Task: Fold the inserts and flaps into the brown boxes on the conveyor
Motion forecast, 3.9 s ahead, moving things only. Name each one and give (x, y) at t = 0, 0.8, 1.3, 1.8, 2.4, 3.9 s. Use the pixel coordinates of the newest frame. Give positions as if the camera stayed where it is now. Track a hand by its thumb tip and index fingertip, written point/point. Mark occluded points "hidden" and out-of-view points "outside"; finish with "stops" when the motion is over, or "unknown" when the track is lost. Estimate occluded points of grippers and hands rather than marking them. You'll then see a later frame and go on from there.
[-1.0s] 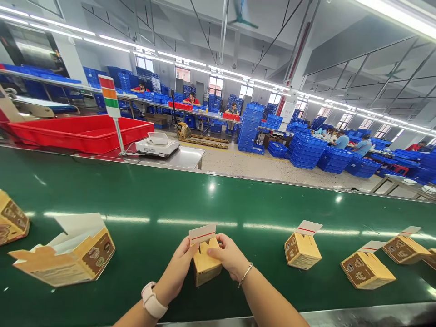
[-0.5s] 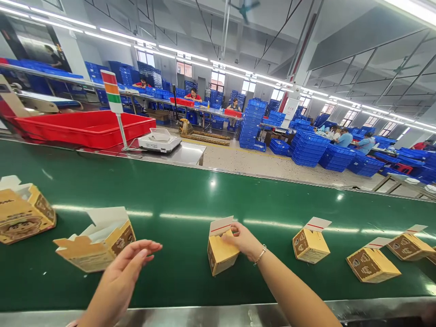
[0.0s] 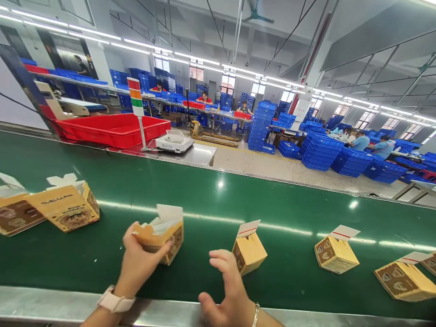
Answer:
brown and yellow cardboard box: (168, 245) (216, 254) (352, 276) stops
brown and yellow cardboard box: (67, 205) (67, 205) (67, 205) (127, 215) (194, 250) (238, 267)
right hand: (205, 294)/(213, 259) (221, 250)/(229, 238) (235, 265)/(241, 254) (202, 313)/(196, 309) (219, 259)/(213, 239) (230, 265)/(231, 250)

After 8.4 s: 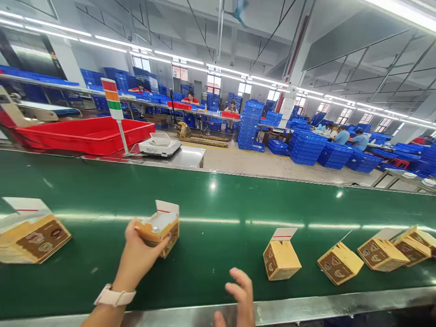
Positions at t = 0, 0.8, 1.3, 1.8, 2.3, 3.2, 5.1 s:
brown and yellow cardboard box: (160, 232) (238, 260) (251, 264) (346, 258) stops
brown and yellow cardboard box: (31, 238) (31, 238) (31, 238) (31, 238) (173, 241) (234, 253) (285, 258)
left hand: (170, 234)/(141, 220) (223, 274)/(230, 265) (244, 257)/(239, 245) (192, 258)/(169, 242) (178, 245)/(156, 241) (219, 259)/(222, 268) unknown
right hand: (217, 311)/(226, 283) (217, 279)/(217, 276) (250, 260)/(256, 245) (281, 265)/(287, 257) (219, 323)/(214, 300) (232, 259)/(230, 242) (253, 303)/(258, 287)

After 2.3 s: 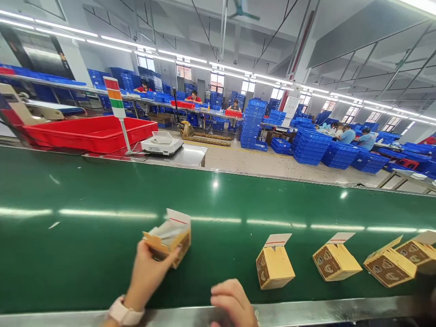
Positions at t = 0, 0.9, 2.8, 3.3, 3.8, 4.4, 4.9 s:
brown and yellow cardboard box: (170, 241) (231, 257) (380, 267) stops
brown and yellow cardboard box: hidden hidden hidden (184, 233) (212, 244) (230, 247) (243, 252)
left hand: (177, 244)/(156, 240) (218, 260)/(220, 269) unknown
right hand: (216, 325)/(211, 302) (231, 260)/(229, 242) (252, 306)/(257, 289) (213, 318)/(220, 288) (205, 262)/(206, 233) (233, 243)/(234, 242) (247, 242)/(252, 234)

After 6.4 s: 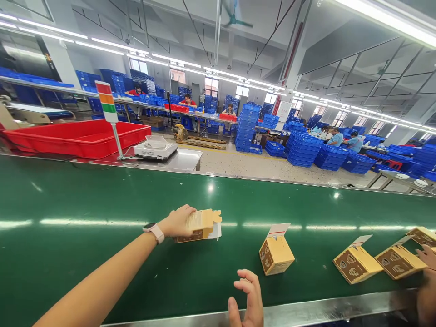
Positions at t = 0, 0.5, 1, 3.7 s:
brown and yellow cardboard box: (199, 225) (211, 264) (220, 266) (337, 266)
left hand: (197, 232)/(197, 215) (207, 284)/(195, 261) (211, 285)/(220, 261) (158, 270)/(154, 243)
right hand: (236, 296)/(233, 287) (217, 288)/(216, 253) (209, 298)/(217, 280) unknown

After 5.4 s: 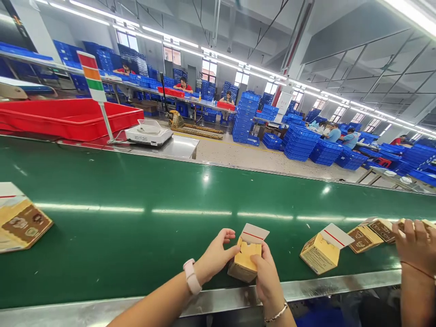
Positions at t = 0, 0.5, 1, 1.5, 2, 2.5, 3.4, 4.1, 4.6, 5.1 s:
brown and yellow cardboard box: (247, 257) (346, 250) stops
brown and yellow cardboard box: (19, 223) (19, 223) (164, 230) (214, 248) (217, 248) (230, 249) (254, 255) (351, 250) stops
brown and yellow cardboard box: outside outside outside outside outside outside outside outside (162, 217) (208, 243)
right hand: (251, 255)/(252, 239) (283, 241)/(286, 237) (218, 291)/(219, 273) (200, 263)/(191, 253) (225, 245)/(222, 237) (232, 244)/(240, 232) (258, 235)/(258, 235) (281, 237)/(284, 229) (244, 287)/(243, 273) (195, 272)/(205, 238)

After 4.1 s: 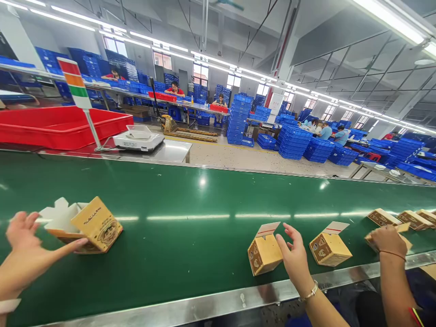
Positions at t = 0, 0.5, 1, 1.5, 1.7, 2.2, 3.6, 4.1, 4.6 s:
brown and yellow cardboard box: (89, 227) (154, 226) (202, 249) (212, 247) (220, 246) (236, 247) (266, 244) (279, 237) (291, 236)
right hand: (277, 235)/(279, 227) (241, 288)/(239, 275) (191, 278)/(200, 242) (206, 267)/(210, 248) (216, 261)/(223, 233) (226, 267)/(231, 261) (269, 240)/(268, 232) (274, 230)/(276, 228) (294, 225)/(296, 223)

